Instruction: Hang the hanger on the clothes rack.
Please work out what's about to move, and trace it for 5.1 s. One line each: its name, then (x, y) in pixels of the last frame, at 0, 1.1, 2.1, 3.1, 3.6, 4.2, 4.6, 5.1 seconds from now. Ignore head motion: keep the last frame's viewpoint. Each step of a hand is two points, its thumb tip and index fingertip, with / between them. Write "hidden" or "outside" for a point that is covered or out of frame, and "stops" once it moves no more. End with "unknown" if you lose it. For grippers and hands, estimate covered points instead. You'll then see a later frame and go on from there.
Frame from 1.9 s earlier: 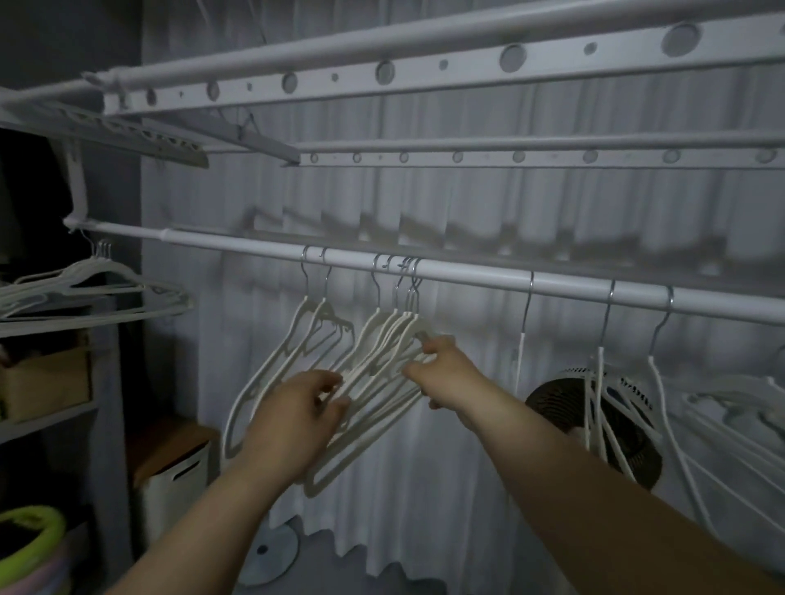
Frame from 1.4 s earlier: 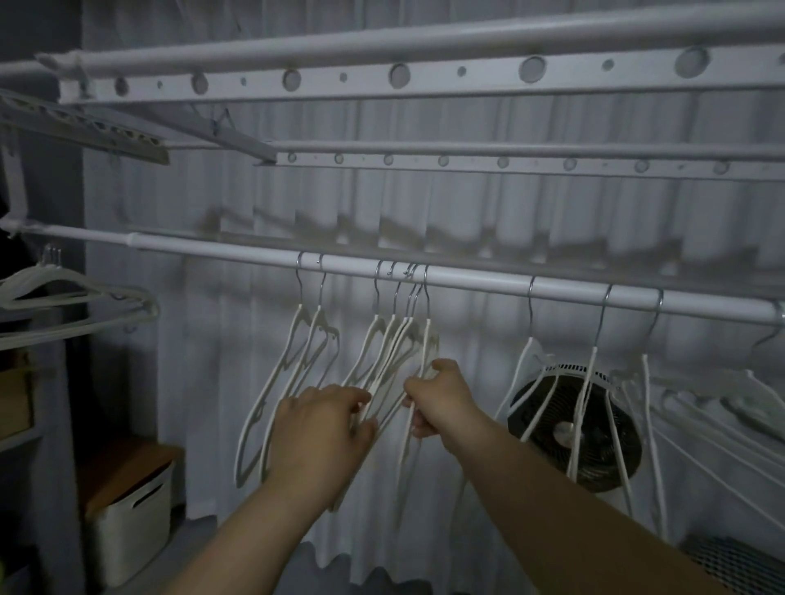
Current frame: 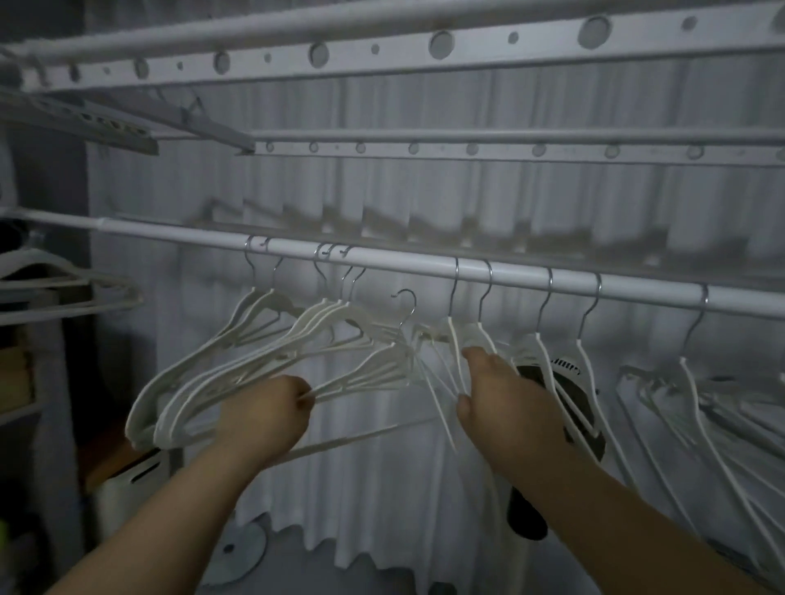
white hanger with metal hook: (350, 402) hidden (264, 483) (351, 376) (383, 375) (389, 423) stops
white hanger with metal hook: (300, 362) (300, 362) (300, 362) (314, 367) (327, 353) (317, 446) (183, 550) outside
white hanger with metal hook: (464, 399) (416, 482) (416, 424) (424, 413) stops
left hand: (309, 378)/(310, 395) outside (262, 432)/(287, 411) (324, 355)/(320, 331) (317, 323)/(305, 339) (278, 432)/(266, 451) (62, 545)/(29, 582) outside
right hand: (459, 379)/(457, 341) (144, 519)/outside (445, 315)/(445, 271) (387, 283)/(393, 242) (412, 282)/(412, 249) (378, 306)/(370, 269) (288, 353)/(289, 382) (18, 455)/outside

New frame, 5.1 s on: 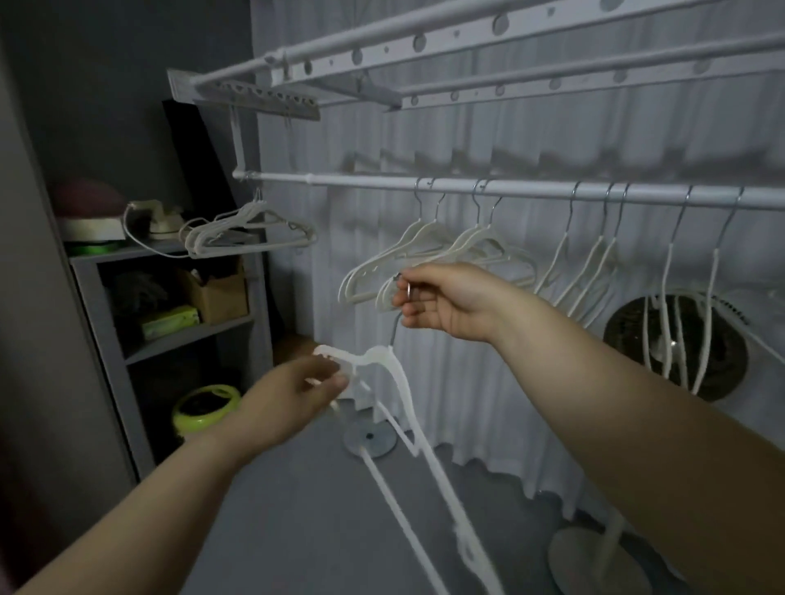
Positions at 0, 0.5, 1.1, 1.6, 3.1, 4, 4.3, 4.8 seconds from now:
white hanger with metal hook: (405, 448) (421, 394) (507, 279) (516, 270) (524, 277) stops
white hanger with metal hook: (472, 255) (472, 255) (472, 255) (472, 255) (489, 271) (354, 346) (282, 435) (350, 464)
left hand: (350, 374)/(357, 375) (400, 391)/(411, 400) (478, 279)/(497, 282) (497, 267)/(504, 272) (480, 254)/(473, 265) (299, 317)/(300, 323) (225, 393)/(216, 401) (260, 387)/(265, 374)
right hand: (393, 276)/(397, 287) (446, 265)/(444, 272) (591, 226)/(580, 181) (575, 221)/(571, 182) (594, 226)/(589, 201) (417, 269)/(426, 224) (334, 299)/(327, 306) (353, 301)/(351, 316)

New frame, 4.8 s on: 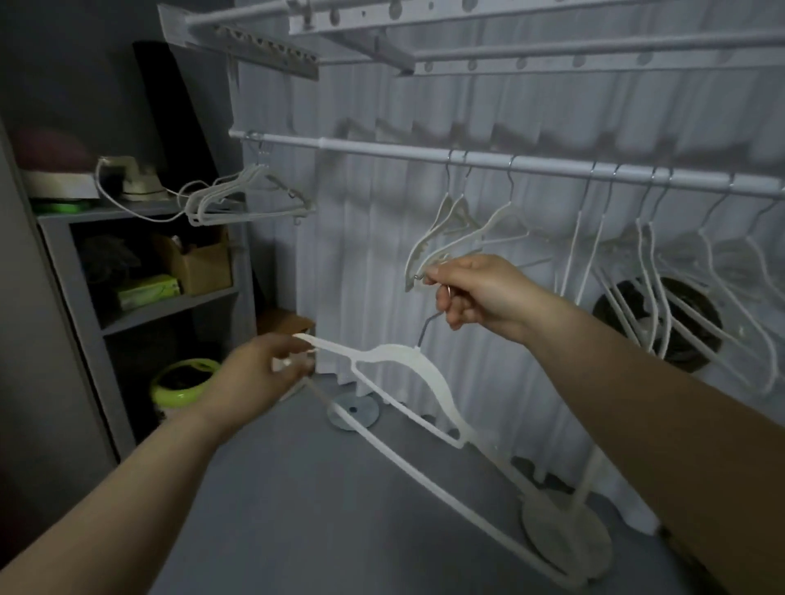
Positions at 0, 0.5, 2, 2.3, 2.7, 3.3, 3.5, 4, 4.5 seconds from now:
white hanger with metal hook: (417, 429) (452, 393) (521, 246) (524, 255) (532, 249) (538, 240) (530, 248) stops
white hanger with metal hook: (448, 239) (448, 239) (448, 239) (448, 239) (448, 239) (433, 227) (443, 228) (427, 266) (354, 316)
left hand: (314, 355)/(313, 342) (438, 410)/(449, 390) (504, 242)/(509, 229) (517, 244)/(516, 237) (441, 215)/(434, 198) (417, 222)/(417, 232) (432, 222)/(436, 233) (397, 261)/(401, 275) (299, 314)/(308, 326)
right hand: (421, 269)/(424, 284) (477, 277)/(473, 258) (580, 207)/(585, 164) (575, 201)/(581, 156) (534, 189)/(538, 147) (536, 183)/(536, 150) (544, 193)/(544, 157) (515, 215)/(509, 199) (402, 239)/(397, 203)

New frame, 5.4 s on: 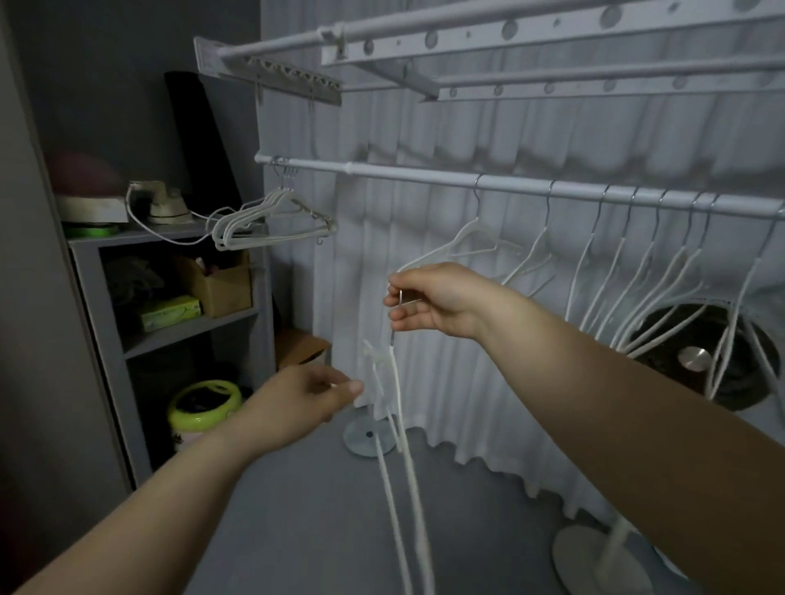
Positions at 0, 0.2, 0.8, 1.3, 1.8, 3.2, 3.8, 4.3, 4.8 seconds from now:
white hanger with metal hook: (399, 460) (358, 411) (431, 305) (473, 249) (493, 260) hidden hidden hidden hidden
white hanger with metal hook: hidden hidden hidden hidden hidden (244, 205) (258, 215) (265, 217) (271, 247)
left hand: (366, 378)/(362, 387) (398, 411)/(380, 377) (410, 312)/(425, 316) (463, 248)/(473, 249) (488, 250)/(495, 250) (224, 237)/(229, 229) (242, 245)/(241, 231) (255, 198)/(258, 206) (247, 239)/(244, 243)
right hand: (384, 280)/(390, 293) (383, 272)/(385, 281) (482, 220)/(485, 205) (537, 204)/(535, 171) (533, 202)/(537, 168) (323, 201)/(323, 188) (333, 177)/(333, 175) (328, 176)/(328, 165) (300, 193)/(311, 182)

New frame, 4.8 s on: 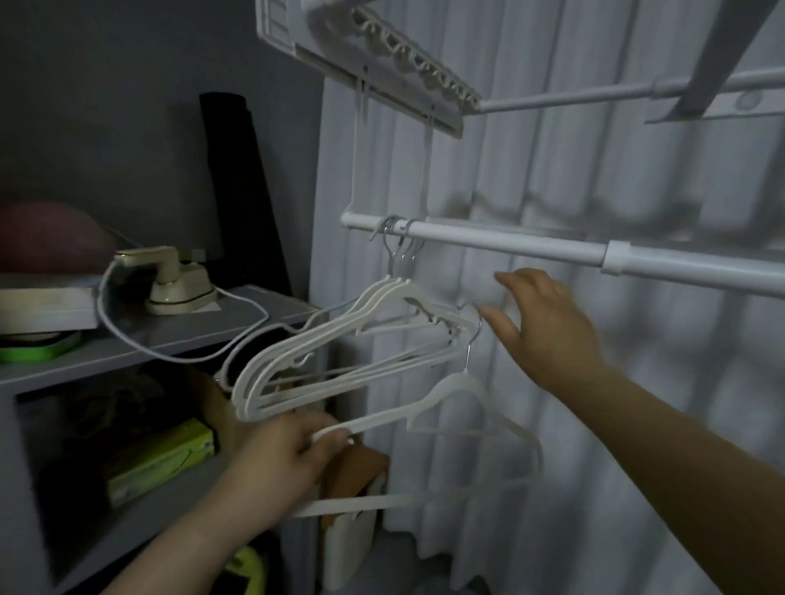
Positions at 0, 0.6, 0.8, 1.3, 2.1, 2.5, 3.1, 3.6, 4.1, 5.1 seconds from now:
white hanger with metal hook: (411, 448) outside outside hidden outside (462, 385) (494, 388) (545, 418) stops
white hanger with metal hook: (362, 343) (362, 343) (362, 343) (362, 343) (362, 343) (362, 343) (362, 343) (362, 343) (372, 334) (321, 469)
left hand: (348, 424)/(349, 450) outside outside outside outside/(367, 593) (441, 356)/(463, 359) (494, 374)/(520, 376) (359, 317)/(347, 294) (340, 336)/(337, 340) (301, 418)/(309, 408)
right hand: (477, 303)/(492, 276) (320, 360)/(337, 415) (262, 443)/(228, 523) (247, 522)/outside (535, 338)/(522, 355) (602, 274)/(604, 234) (555, 295)/(567, 260) (563, 290)/(559, 245) (573, 290)/(583, 246) (424, 356)/(418, 335)

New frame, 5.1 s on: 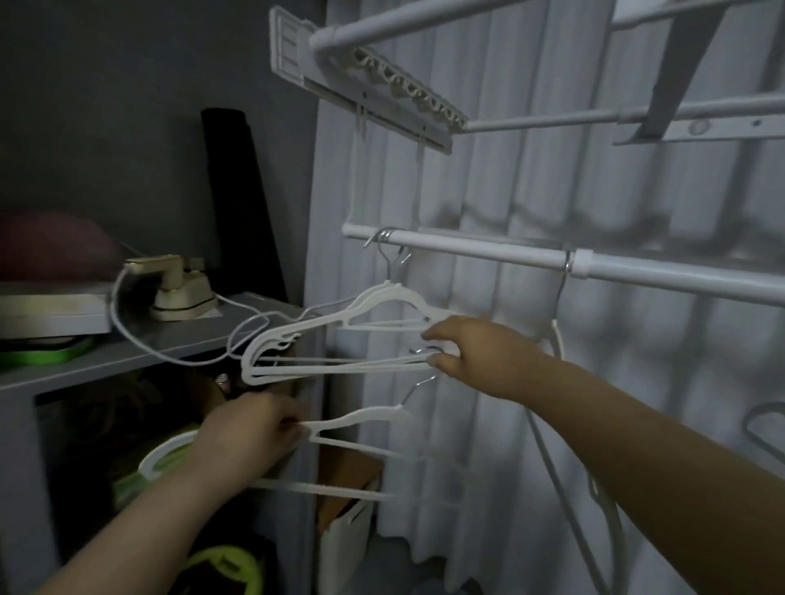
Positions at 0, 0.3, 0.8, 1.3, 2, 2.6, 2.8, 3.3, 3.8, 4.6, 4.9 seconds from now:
white hanger with metal hook: (331, 454) (210, 565) outside outside (410, 383) (472, 390) (478, 390) (449, 379) stops
white hanger with metal hook: (368, 331) (368, 331) (368, 331) (368, 331) (368, 331) (368, 331) (368, 331) (368, 331) (385, 336) (281, 427) (203, 504)
left hand: (314, 407)/(319, 400) (172, 487)/(180, 499) (33, 569)/(46, 567) outside (402, 366)/(413, 368) (476, 367)/(485, 376) (489, 364)/(495, 379) (366, 327)/(362, 296) (367, 304)/(374, 299) (280, 390)/(276, 381) (178, 463)/(158, 481)
right hand: (423, 351)/(416, 334) (304, 377)/(318, 417) (206, 381)/(179, 437) (343, 346)/(317, 387) (551, 299)/(556, 257) (577, 320)/(572, 283) (561, 292)/(568, 271) (500, 293)/(501, 257) (521, 295)/(511, 256) (371, 320)/(375, 275) (286, 339)/(304, 368)

